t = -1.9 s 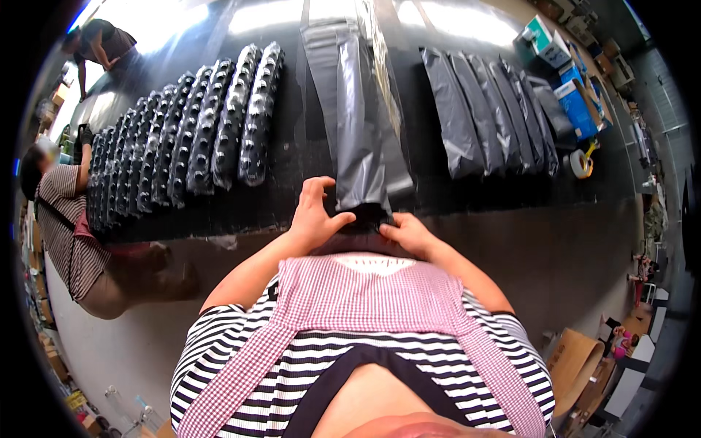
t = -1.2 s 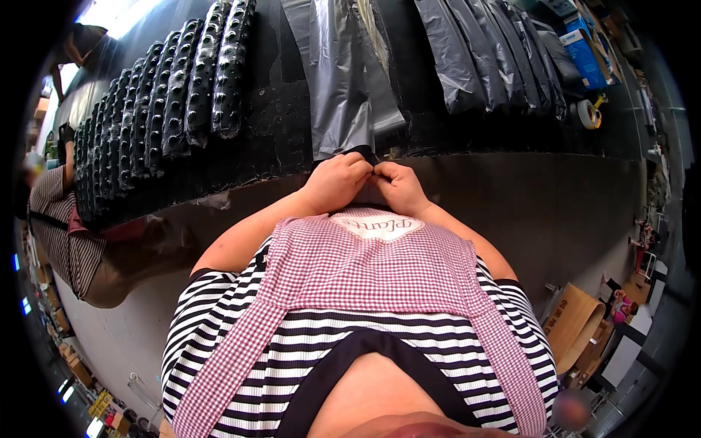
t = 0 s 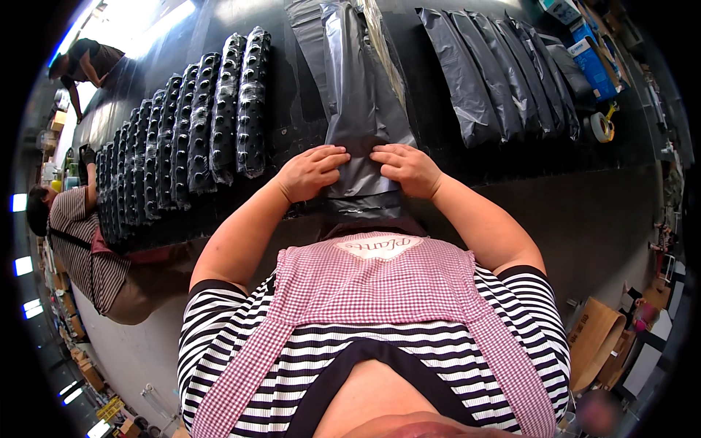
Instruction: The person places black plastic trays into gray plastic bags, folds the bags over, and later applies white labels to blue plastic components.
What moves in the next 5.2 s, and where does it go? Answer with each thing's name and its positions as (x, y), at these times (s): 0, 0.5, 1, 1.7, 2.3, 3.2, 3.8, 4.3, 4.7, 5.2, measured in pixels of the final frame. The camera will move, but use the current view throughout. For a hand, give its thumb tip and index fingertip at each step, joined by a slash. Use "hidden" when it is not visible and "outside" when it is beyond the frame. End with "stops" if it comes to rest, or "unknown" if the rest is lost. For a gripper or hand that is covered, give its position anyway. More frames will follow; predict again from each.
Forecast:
gray plastic bag: (355, 104) (353, 100) (346, 88) (427, 73) (432, 84) stops
wrapped black plastic tray stack: (253, 102) (253, 102) (253, 102) (257, 85) (426, 139) (420, 193) (410, 196) (369, 161) (367, 155) (367, 174)
gray plastic bag: hidden hidden (308, 54) (308, 54) (349, 98) (345, 74) (346, 73) (307, 38) (325, 43) (349, 88)
stack of flat gray plastic bags: (309, 49) (309, 49) (309, 49) (309, 49) (347, 100) (347, 82) stops
left hand: (330, 178)/(336, 171) (330, 152)/(327, 174) (340, 154)/(333, 137) (273, 142)/(255, 105) (376, 181)/(380, 145) (364, 159)/(362, 146) (360, 145)/(361, 140) (327, 86)/(328, 85) (328, 96)/(329, 94) (344, 156)/(341, 155)
right hand: (391, 174)/(384, 170) (383, 149)/(390, 170) (334, 134)/(379, 93) (431, 107)/(454, 70) (434, 167)/(428, 129) (436, 265)/(451, 207) (434, 263)/(445, 211) (366, 185)/(385, 146) (378, 101)/(378, 94) (386, 171)/(381, 171)

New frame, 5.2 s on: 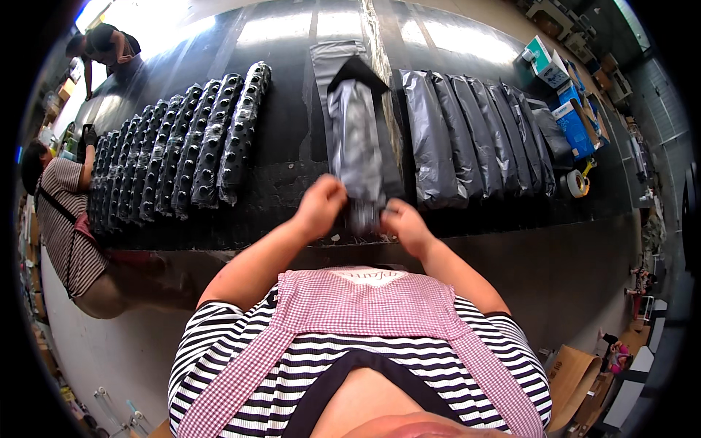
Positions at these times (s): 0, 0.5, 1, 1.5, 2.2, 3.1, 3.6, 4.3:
gray plastic bag: (357, 137) (362, 158) (348, 146) (349, 160) (352, 154) (352, 156) (352, 146) (410, 137)
wrapped black plastic tray stack: (242, 131) (242, 131) (242, 131) (242, 131) (242, 131) (242, 131) (242, 131) (254, 118)
left hand: (344, 198)/(342, 196) (337, 252)/(327, 247) (324, 231)/(314, 226) (361, 248)/(362, 240) (282, 233)/(286, 223) (325, 195)/(319, 215) (333, 199)/(342, 176) (258, 168)/(237, 131)
right hand: (380, 216)/(375, 216) (373, 259)/(372, 264) (361, 234)/(362, 233) (367, 247)/(364, 252) (387, 216)/(389, 208) (376, 198)/(383, 213) (346, 171)/(372, 161) (414, 152)/(426, 116)

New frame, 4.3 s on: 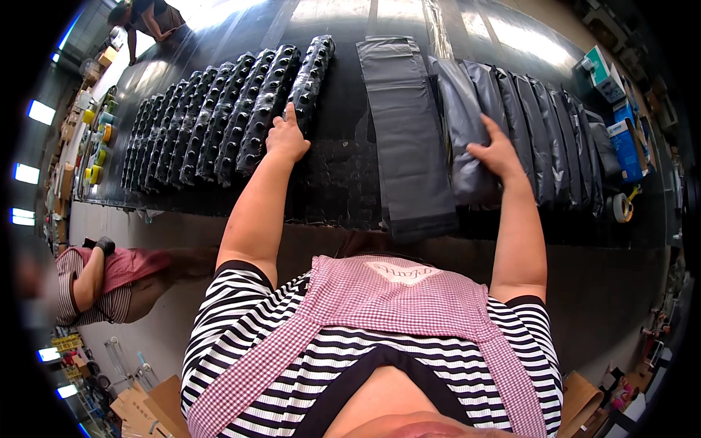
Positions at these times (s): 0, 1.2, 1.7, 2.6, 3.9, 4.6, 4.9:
wrapped black plastic tray stack: (306, 93) (462, 210) (435, 239) (397, 182) hidden hidden hidden
gray plastic bag: (406, 137) (398, 128) (397, 108) (397, 94) (397, 125) (401, 134) (404, 141)
left hand: (306, 143)/(286, 105) (403, 215)/(406, 211) (393, 170)/(396, 168) (373, 109)/(377, 107) (376, 206)/(363, 188) (411, 222)/(414, 217) (346, 222)/(342, 226)
right hand: (468, 146)/(484, 110) (472, 296)/(485, 236) (455, 308)/(467, 263) (424, 141)/(432, 125) (408, 223)/(406, 226) (417, 225)/(414, 228) (427, 231)/(417, 231)

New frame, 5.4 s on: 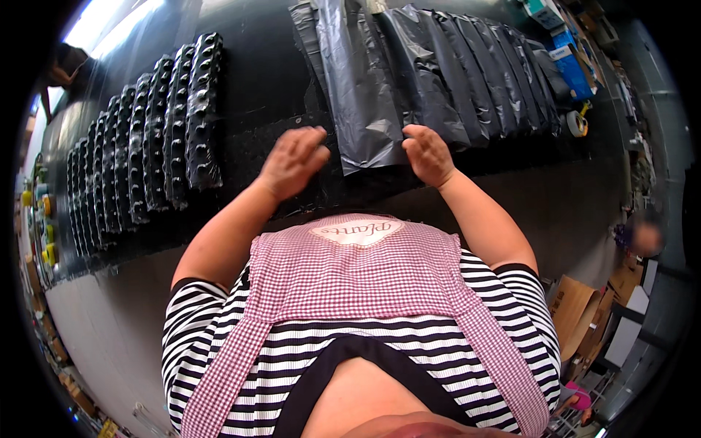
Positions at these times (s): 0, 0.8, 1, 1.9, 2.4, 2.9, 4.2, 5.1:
gray plastic bag: (359, 88) (349, 82) (347, 78) (387, 84) stops
wrapped black plastic tray stack: (204, 109) (204, 109) (204, 109) (204, 109) (203, 89) (212, 103) (367, 232) (369, 228)
gray plastic bag: hidden hidden hidden (342, 60) (307, 107) (299, 100) stops
stack of flat gray plastic bags: (308, 44) (308, 44) (308, 44) (353, 100) (307, 107) (300, 103) (297, 112) (297, 112)
left hand: (311, 158)/(323, 147) (322, 122)/(316, 141) (330, 126)/(322, 121) (344, 77)/(332, 81) (259, 93)/(234, 82) (229, 125)/(214, 86) (312, 193)/(314, 187) (312, 172)/(312, 168)
right hand: (407, 150)/(404, 145) (375, 121)/(381, 129) (369, 115)/(376, 104) (385, 107)/(404, 79) (379, 112)/(402, 73) (311, 174)/(312, 141) (401, 290)/(400, 239) (407, 289)/(389, 236)

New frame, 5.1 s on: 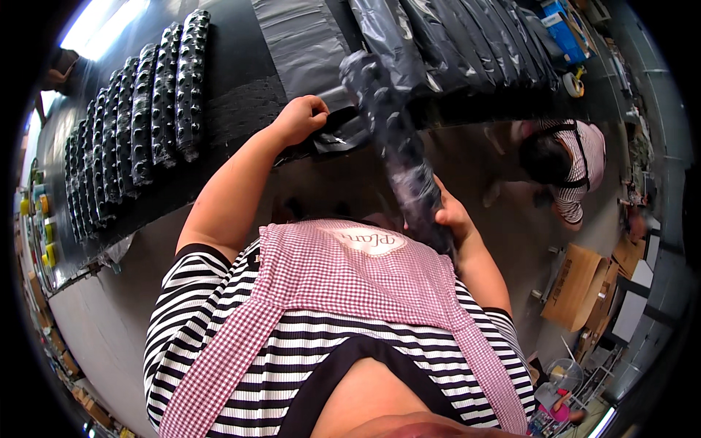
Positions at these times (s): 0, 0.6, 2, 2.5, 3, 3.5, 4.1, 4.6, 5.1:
wrapped black plastic tray stack: (396, 148) (355, 115) (323, 133) (329, 135) hidden hidden hidden hidden hidden
gray plastic bag: (306, 53) (295, 19) (298, 31) (307, 40) (308, 50) (317, 72) (317, 76) (318, 73) (313, 66)
left hand: (325, 117)/(325, 115) (307, 56)/(308, 56) (295, 43)/(300, 41) (287, 62)/(285, 60) (307, 127)/(304, 130) (310, 172)/(296, 168) (344, 168)/(345, 162) (238, 195)/(245, 180) (289, 141)/(293, 134)
right hand: (438, 218)/(411, 170) (362, 173)/(379, 119) (334, 141)/(346, 122) (336, 75)/(337, 80) (350, 147)/(354, 157) (356, 162)/(362, 171) (356, 169)/(353, 175) (380, 141)/(379, 133) (354, 125)/(349, 120)

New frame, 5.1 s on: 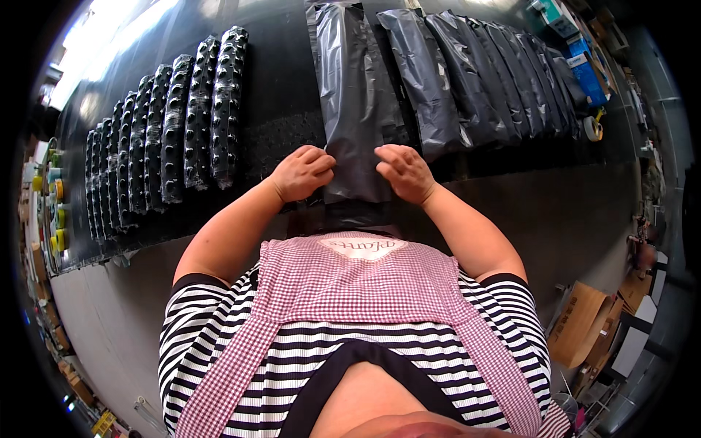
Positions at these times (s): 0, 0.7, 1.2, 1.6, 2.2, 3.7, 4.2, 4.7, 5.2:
gray plastic bag: (352, 107) (347, 93) (368, 90) (411, 76) (413, 86) stops
wrapped black plastic tray stack: (228, 106) (228, 106) (228, 106) (226, 78) (230, 93) (352, 213) (314, 153) (314, 163) hidden
gray plastic bag: hidden hidden (250, 65) (250, 65) (278, 79) (211, 110) (260, 69) (213, 75) (162, 103)
stack of flat gray plastic bags: (387, 99) (387, 99) (387, 99) (387, 99) (316, 94) (283, 111) stops
left hand: (323, 181)/(328, 175) (333, 150)/(324, 163) (302, 146)/(300, 134) (253, 107)/(241, 88) (246, 123)/(225, 88) (317, 148)/(321, 144) (291, 79)/(294, 77) (282, 119)/(284, 117) (287, 163)/(285, 158)
right hand: (387, 172)/(383, 168) (378, 143)/(386, 141) (362, 121)/(386, 92) (422, 116)/(442, 79) (318, 123)/(335, 89) (369, 291)/(391, 243) (323, 190)/(345, 152) (335, 125)/(335, 120) (324, 184)/(326, 191)

